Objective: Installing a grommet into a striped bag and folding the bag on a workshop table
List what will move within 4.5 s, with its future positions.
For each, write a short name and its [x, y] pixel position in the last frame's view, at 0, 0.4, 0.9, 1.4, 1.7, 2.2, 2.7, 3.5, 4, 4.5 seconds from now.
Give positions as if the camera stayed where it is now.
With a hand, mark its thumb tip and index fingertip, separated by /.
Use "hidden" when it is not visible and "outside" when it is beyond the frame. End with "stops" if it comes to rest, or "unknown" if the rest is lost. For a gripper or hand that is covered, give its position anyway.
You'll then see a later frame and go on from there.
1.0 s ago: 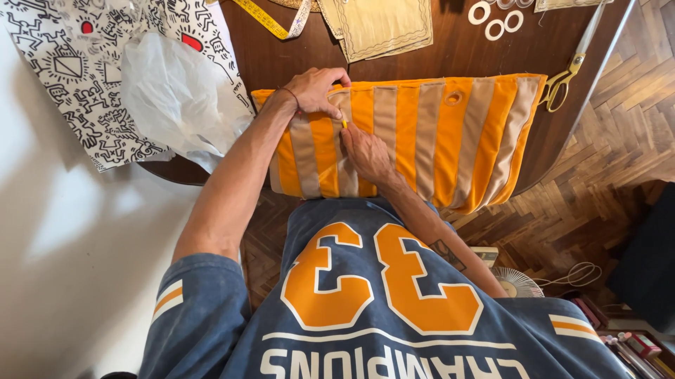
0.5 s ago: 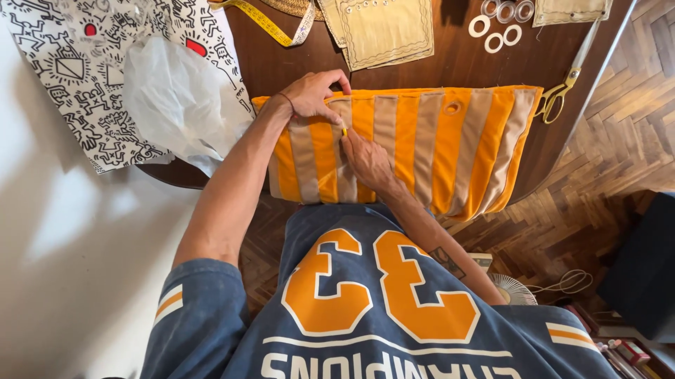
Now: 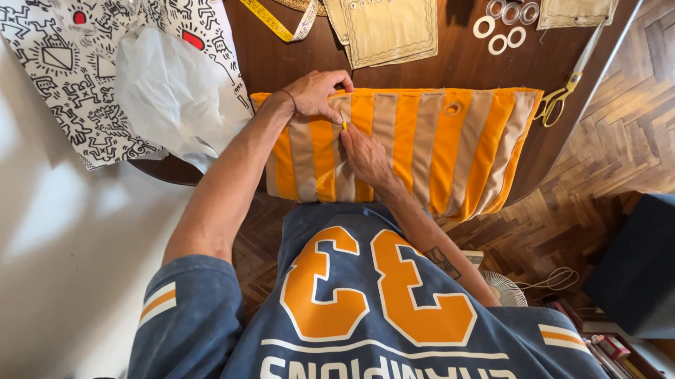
left hand: [339, 124]/[348, 93] [340, 119]/[341, 89] [336, 120]/[340, 91] [335, 117]/[339, 89] [335, 119]/[341, 92] [335, 120]/[346, 95] [336, 121]/[347, 97] [335, 117]/[331, 107] [340, 105]/[331, 108] [342, 103]/[331, 109]
right hand: [343, 131]/[343, 137] [344, 135]/[346, 142] [341, 129]/[340, 135] [342, 129]/[340, 135] [340, 125]/[338, 133] [342, 126]/[342, 140] [341, 125]/[337, 132] [356, 118]/[353, 132] [359, 118]/[358, 135] [353, 118]/[354, 133]

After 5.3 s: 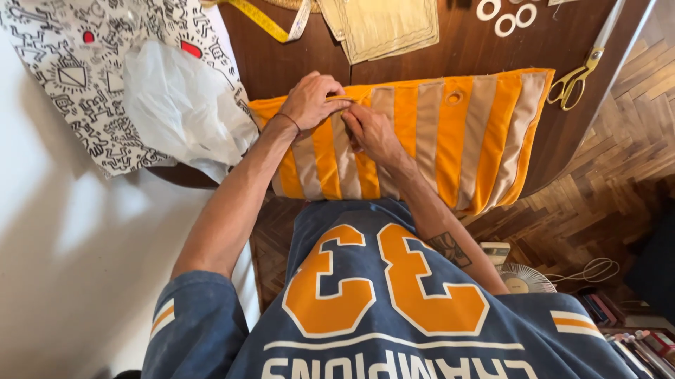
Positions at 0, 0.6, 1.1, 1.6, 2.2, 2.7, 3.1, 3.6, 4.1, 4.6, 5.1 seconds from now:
orange and tan striped bag: [407, 140] [405, 140] [404, 140] [405, 141] [405, 140] [403, 141] [403, 142] [403, 140] [397, 146] [386, 147] [386, 146]
yellow seam ripper: [349, 120] [349, 124] [347, 124] hidden hidden hidden hidden hidden [417, 54] stops
left hand: [349, 103]/[342, 100] [338, 106]/[328, 106] [337, 104]/[319, 106] [336, 107]/[332, 102] [332, 109]/[333, 99] [332, 113]/[331, 104] [333, 112]/[331, 104] [342, 131]/[337, 120] [342, 140]/[341, 141] [337, 132]/[330, 130] [337, 111]/[326, 105]
right hand: [342, 114]/[349, 122] [353, 121]/[363, 137] [351, 118]/[352, 143] [335, 124]/[349, 146] [330, 120]/[324, 148] [333, 119]/[327, 145] [334, 121]/[329, 147] [355, 159]/[361, 170] [409, 63]/[429, 55] [481, 39]/[493, 30] outside

